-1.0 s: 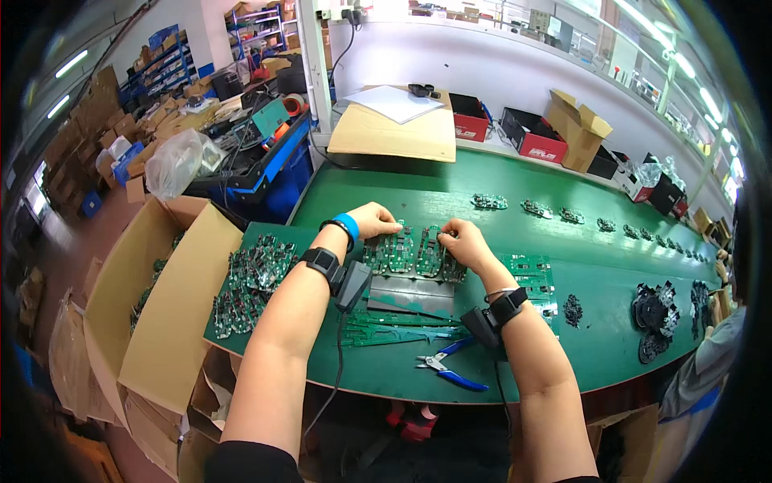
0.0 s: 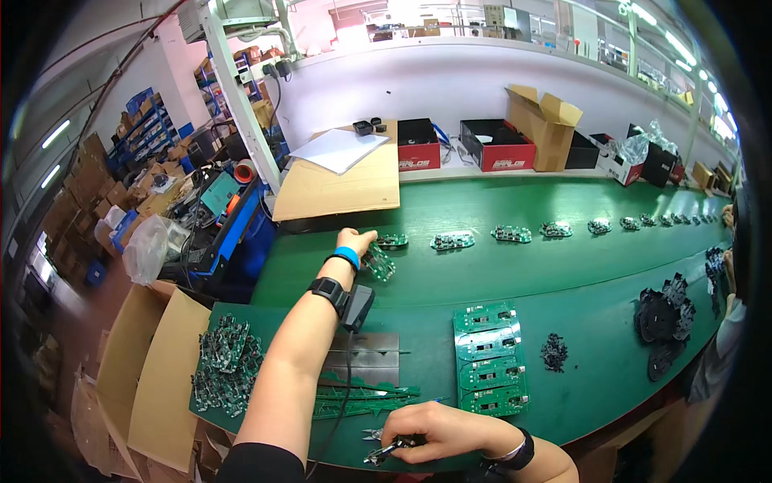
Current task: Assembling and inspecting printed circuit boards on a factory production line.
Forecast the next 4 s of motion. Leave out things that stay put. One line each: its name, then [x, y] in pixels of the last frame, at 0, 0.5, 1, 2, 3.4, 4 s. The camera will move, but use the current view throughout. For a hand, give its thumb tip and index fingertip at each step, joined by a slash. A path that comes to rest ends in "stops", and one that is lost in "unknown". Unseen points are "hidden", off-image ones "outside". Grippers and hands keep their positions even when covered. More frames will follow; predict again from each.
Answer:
small green circuit board: [379, 263] [386, 306] [399, 387] [298, 255] stops
pair of small green circuit boards: [396, 448] [394, 443] [413, 403] [405, 408] [254, 344] [244, 364]
green panel of four circuit boards: [490, 359] [490, 359] [490, 359] [490, 359] [475, 369] [490, 357]
left hand: [372, 232]/[361, 233] [312, 216]/[308, 232] [388, 401]/[433, 360] [349, 303]/[345, 295] [256, 345]/[249, 340] [368, 421]/[379, 411]
right hand: [398, 453]/[388, 444] [395, 452]/[387, 443] [409, 398]/[412, 378] [401, 408]/[404, 401] [475, 350]/[491, 318] [481, 383]/[512, 326]

